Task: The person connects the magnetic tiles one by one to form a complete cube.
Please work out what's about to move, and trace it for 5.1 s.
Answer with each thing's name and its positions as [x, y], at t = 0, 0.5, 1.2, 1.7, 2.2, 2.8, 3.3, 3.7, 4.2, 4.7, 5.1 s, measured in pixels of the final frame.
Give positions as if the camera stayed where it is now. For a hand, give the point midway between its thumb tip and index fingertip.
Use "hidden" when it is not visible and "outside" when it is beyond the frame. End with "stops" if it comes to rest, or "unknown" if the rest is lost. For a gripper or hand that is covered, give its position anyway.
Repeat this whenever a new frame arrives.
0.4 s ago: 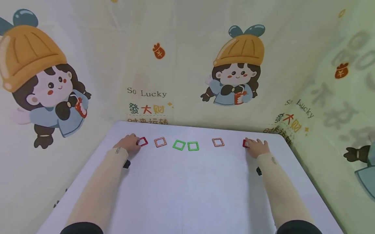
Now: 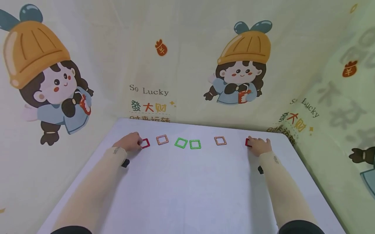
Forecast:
red square magnetic tile: [144, 143] [148, 151] [168, 170] [189, 182] [193, 183] stops
red and green square magnetic tile: [250, 142] [249, 142] [250, 144] [250, 144] [250, 145] [250, 145] [250, 145] [249, 145] [247, 146] [246, 147] [243, 149]
left hand: [139, 149] [144, 154] [164, 171] [185, 184] [190, 185] stops
right hand: [252, 143] [251, 143] [253, 145] [252, 145] [253, 147] [254, 150] [253, 148] [251, 147] [249, 148] [247, 149] [244, 151]

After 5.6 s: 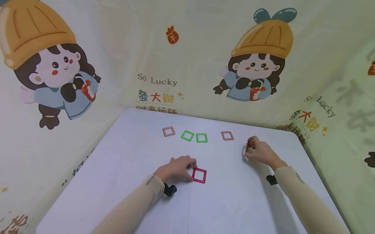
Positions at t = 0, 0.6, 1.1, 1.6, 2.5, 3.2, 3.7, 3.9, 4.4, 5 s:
red and green square magnetic tile: [247, 148] [243, 151] [239, 153] [234, 157] [227, 163] [221, 166] [218, 169] [216, 170] [211, 172] [209, 172]
right hand: [248, 149] [244, 151] [241, 154] [236, 159] [228, 164] [222, 168] [218, 171] [216, 171] [212, 174] [208, 174]

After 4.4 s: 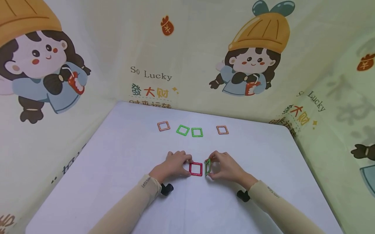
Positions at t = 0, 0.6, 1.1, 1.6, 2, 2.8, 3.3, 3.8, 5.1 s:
orange and purple square magnetic tile: [163, 126] [163, 126] [163, 126] [164, 128] [164, 128] [164, 130] [171, 134] [180, 142] [195, 152]
left hand: [191, 172] [191, 172] [187, 163] [162, 127] [158, 126] [157, 127] [165, 132] [175, 139] [190, 151]

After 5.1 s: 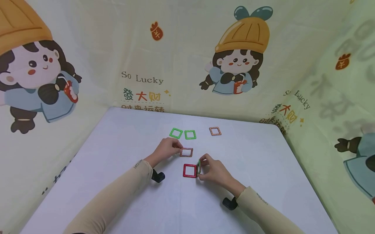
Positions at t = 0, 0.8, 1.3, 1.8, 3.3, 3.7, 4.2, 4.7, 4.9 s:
orange and purple square magnetic tile: [186, 152] [189, 157] [189, 159] [189, 160] [190, 162] [192, 161] [196, 162] stops
green square magnetic tile: [176, 133] [176, 133] [176, 133] [176, 133] [176, 133] [176, 133] [176, 135] [176, 141] [176, 139]
left hand: [182, 151] [184, 156] [185, 159] [185, 159] [185, 162] [180, 152] [176, 142] [173, 146] [172, 143]

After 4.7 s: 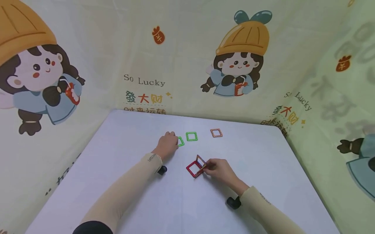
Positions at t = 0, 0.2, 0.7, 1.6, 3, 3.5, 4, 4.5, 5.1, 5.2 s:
orange and purple square magnetic tile: [201, 162] [201, 162] [201, 162] [201, 162] [200, 161] [201, 160] [200, 160] [201, 159] [208, 165] [208, 165]
green square magnetic tile: [179, 142] [179, 140] [178, 140] [188, 154] [191, 160] [192, 160] [191, 158] [192, 158] [205, 157] [206, 157]
left hand: [175, 147] [175, 144] [174, 139] [185, 155] [188, 160] [189, 161] [188, 160] [190, 159] [193, 143] [192, 143]
right hand: [204, 171] [204, 171] [204, 171] [204, 171] [204, 170] [205, 169] [197, 157] [197, 155] [210, 162] [210, 164]

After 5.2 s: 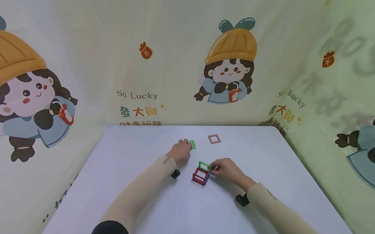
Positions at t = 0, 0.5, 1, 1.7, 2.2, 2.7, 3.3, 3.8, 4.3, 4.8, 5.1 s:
red and green square magnetic tile: [199, 179] [195, 179] [193, 181] [193, 181] [193, 180] [194, 181] [192, 183] [193, 184] [195, 185] stops
orange and purple square magnetic tile: [208, 175] [205, 178] stops
green square magnetic tile: [204, 167] [205, 169] [204, 170] [203, 170] [203, 169] [203, 170] [202, 172] stops
green square magnetic tile: [190, 144] [181, 152] [181, 156] [188, 166] [190, 168] [191, 170] [190, 171] [191, 174] stops
left hand: [190, 153] [178, 154] [179, 156] [188, 166] [190, 166] [189, 169] [191, 171] [194, 169] [191, 183] stops

